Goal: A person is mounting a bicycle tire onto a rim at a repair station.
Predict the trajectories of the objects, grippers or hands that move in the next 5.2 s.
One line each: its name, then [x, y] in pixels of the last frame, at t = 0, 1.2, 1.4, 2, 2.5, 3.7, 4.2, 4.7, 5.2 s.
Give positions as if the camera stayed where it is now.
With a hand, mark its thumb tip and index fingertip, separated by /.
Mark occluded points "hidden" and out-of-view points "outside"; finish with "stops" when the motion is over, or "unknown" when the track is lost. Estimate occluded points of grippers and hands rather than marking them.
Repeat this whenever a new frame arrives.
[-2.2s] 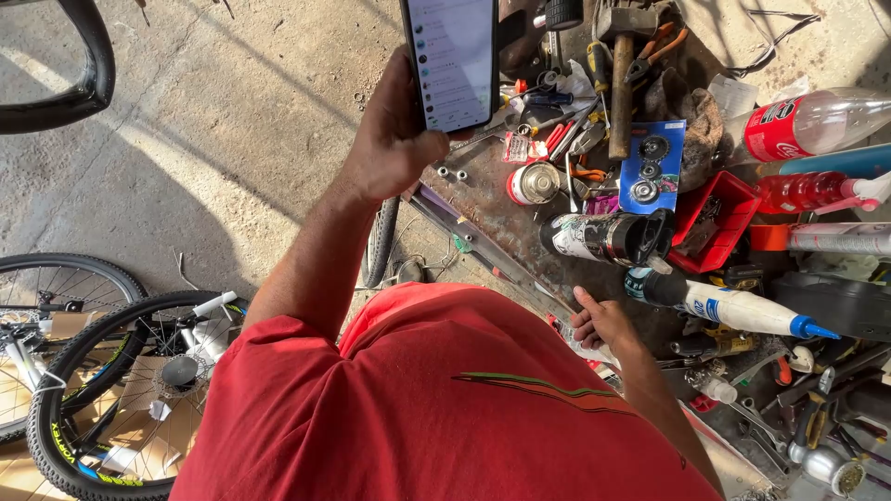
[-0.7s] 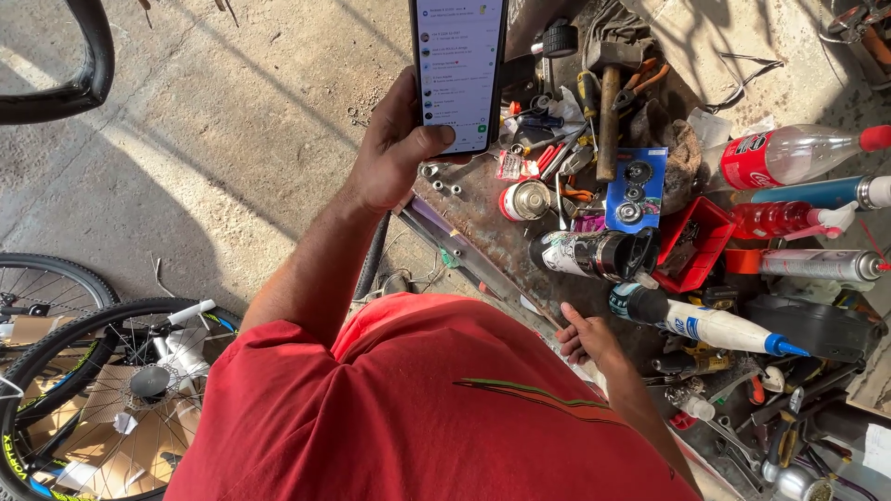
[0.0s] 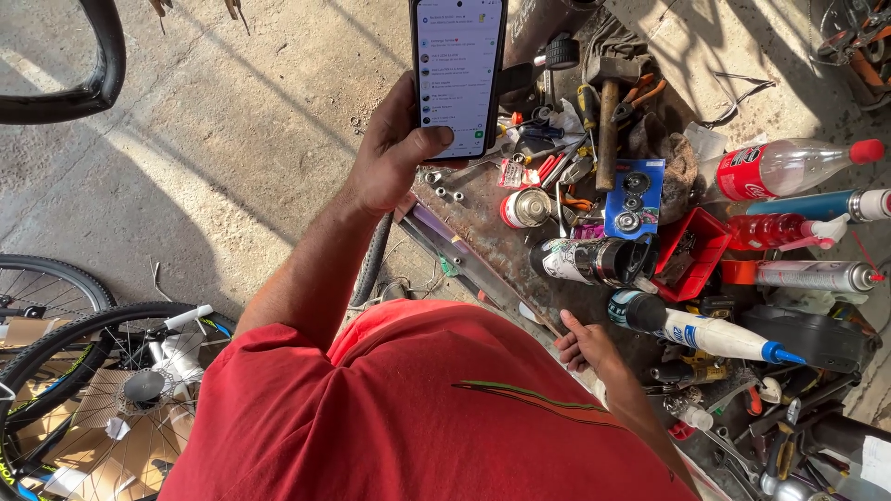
smartphone in black flip case: [457, 75] [440, 89] [439, 89] [442, 94] [479, 90] [475, 103] [473, 99] [474, 90] [459, 74]
left hand: [444, 137]/[449, 75] [418, 137]/[439, 82] [419, 117]/[438, 80] [420, 108]/[444, 79] [440, 107]/[476, 76] [439, 122]/[469, 77] [439, 121]/[467, 72] [451, 128]/[463, 60] [481, 153]/[439, 42]

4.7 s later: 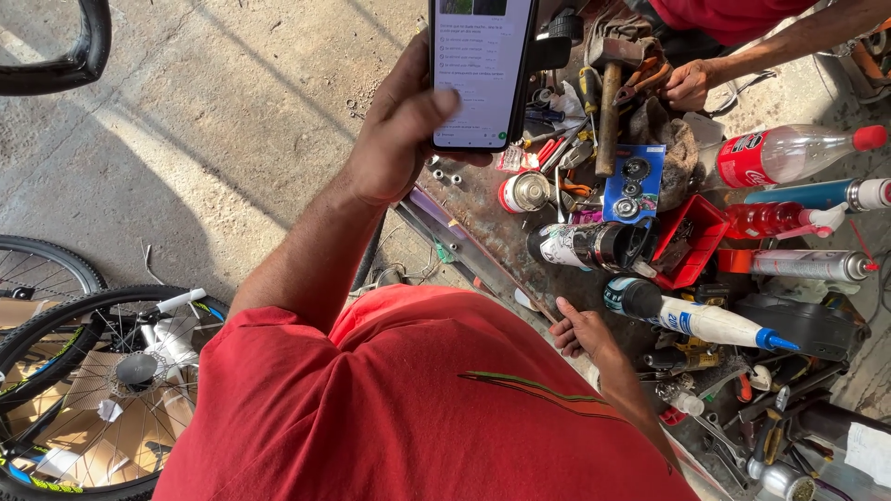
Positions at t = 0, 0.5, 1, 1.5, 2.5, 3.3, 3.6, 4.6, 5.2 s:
smartphone in black flip case: [477, 64] [462, 46] [467, 28] [480, 40] [432, 61] [370, 134] [414, 246] [443, 214] [491, 81]
left hand: [453, 102]/[466, 33] [483, 129]/[443, 11] [489, 129]/[450, 13] [482, 123]/[435, 11] [475, 152]/[420, 65] [466, 241]/[432, 152] [488, 305]/[444, 239] [488, 298]/[450, 231] [503, 155]/[483, 83]
right hand: [560, 300]/[554, 334] [559, 300]/[553, 333] [558, 299]/[555, 334] [559, 297]/[555, 332] [553, 296]/[550, 327] [546, 299]/[538, 322] [544, 302]/[537, 320] [557, 301]/[548, 317] [567, 288]/[548, 321]

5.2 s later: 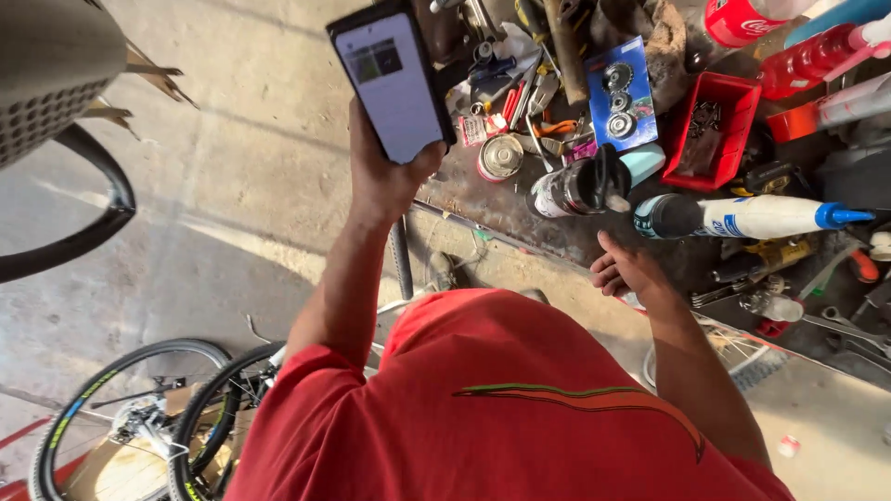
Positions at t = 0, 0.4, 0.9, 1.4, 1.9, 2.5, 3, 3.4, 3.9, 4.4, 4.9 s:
smartphone in black flip case: [393, 84] [387, 50] [397, 31] [384, 16] [375, 2] [363, 7] [364, 20] [396, 70] [445, 92] [461, 68] [469, 76]
left hand: [440, 146]/[386, 88] [397, 118]/[384, 53] [397, 129]/[377, 16] [386, 117]/[367, 8] [377, 101]/outside [388, 106]/[346, 15] [375, 94]/[365, 12] [366, 45]/[383, 54] [425, 59]/[436, 81] [458, 113]/[431, 49] [473, 134]/[447, 77]
right hand: [600, 232]/[594, 271] [604, 230]/[595, 273] [607, 236]/[599, 274] [609, 232]/[601, 272] [608, 231]/[601, 271] [609, 226]/[602, 268] [601, 226]/[594, 266] [588, 267]/[590, 282] [603, 231]/[585, 275] [593, 224]/[584, 267] [588, 226]/[580, 260]

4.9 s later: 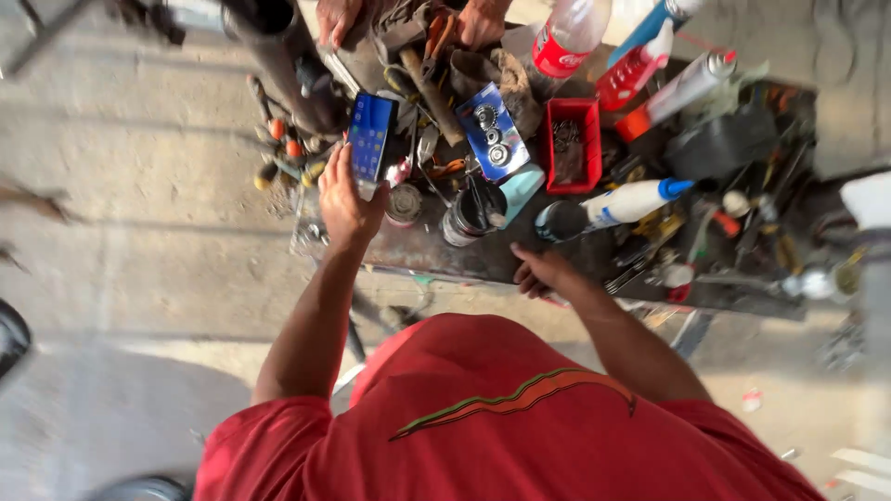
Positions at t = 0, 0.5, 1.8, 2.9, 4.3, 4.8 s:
smartphone in black flip case: [369, 139] hidden [360, 160] stops
left hand: [386, 188]/[348, 144] [353, 374]/[335, 370] unknown
right hand: [513, 246]/[516, 278] [515, 245]/[523, 274] [504, 273]/[504, 299] [518, 306]/[518, 304] [466, 334]/[470, 328] [453, 384]/[439, 346]

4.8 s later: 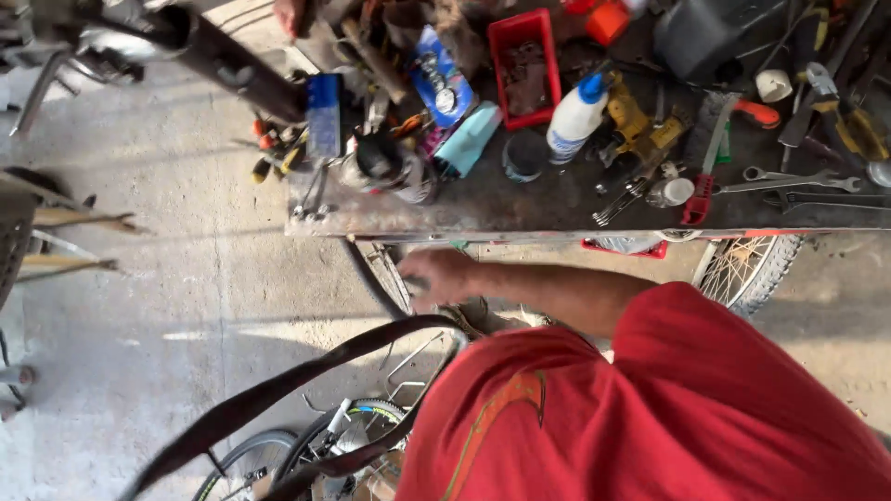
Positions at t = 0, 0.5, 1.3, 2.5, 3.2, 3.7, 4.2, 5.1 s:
black rubber inner tube: hidden [371, 418] [379, 388] [522, 306] [515, 344] [520, 363] [596, 416] [509, 482]
black and white thermos with stickers: [387, 167] [387, 167] [386, 167] outside outside stops
metal mate cup with straw: [881, 173] [881, 173] [881, 173] [881, 173] [881, 173] [881, 173] outside outside
right hand: [415, 308]/[401, 275] [372, 388]/[349, 373] [382, 217]/[406, 147] outside [770, 44]/[843, 0] outside outside outside

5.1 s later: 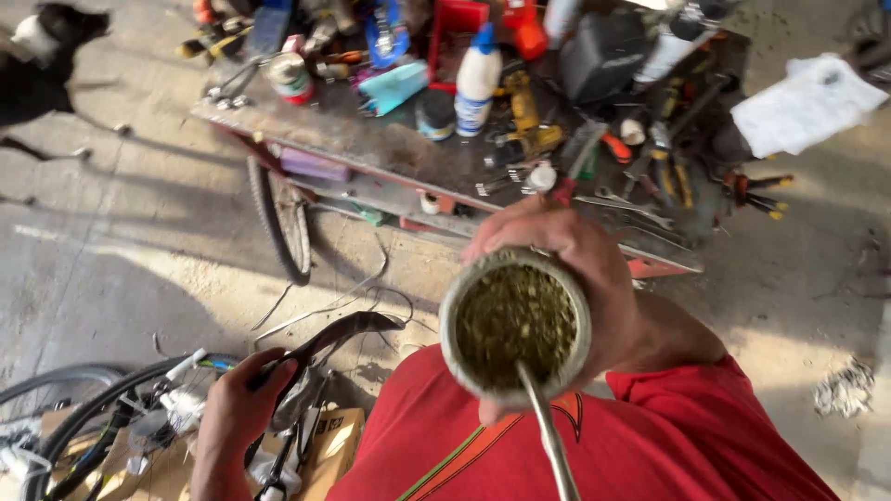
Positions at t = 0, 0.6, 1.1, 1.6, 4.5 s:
black rubber inner tube: [313, 365] [218, 364] [170, 329] [135, 276] hidden
metal mate cup with straw: [515, 327] [311, 262] [264, 27] [242, 16] hidden
left hand: [290, 367]/[288, 358] [185, 375]/[181, 367] [107, 347]/[101, 345] [52, 290]/[52, 288] unknown
right hand: [488, 428]/[501, 251] [329, 369]/[277, 176] [272, 129]/outside [228, 83]/outside unknown

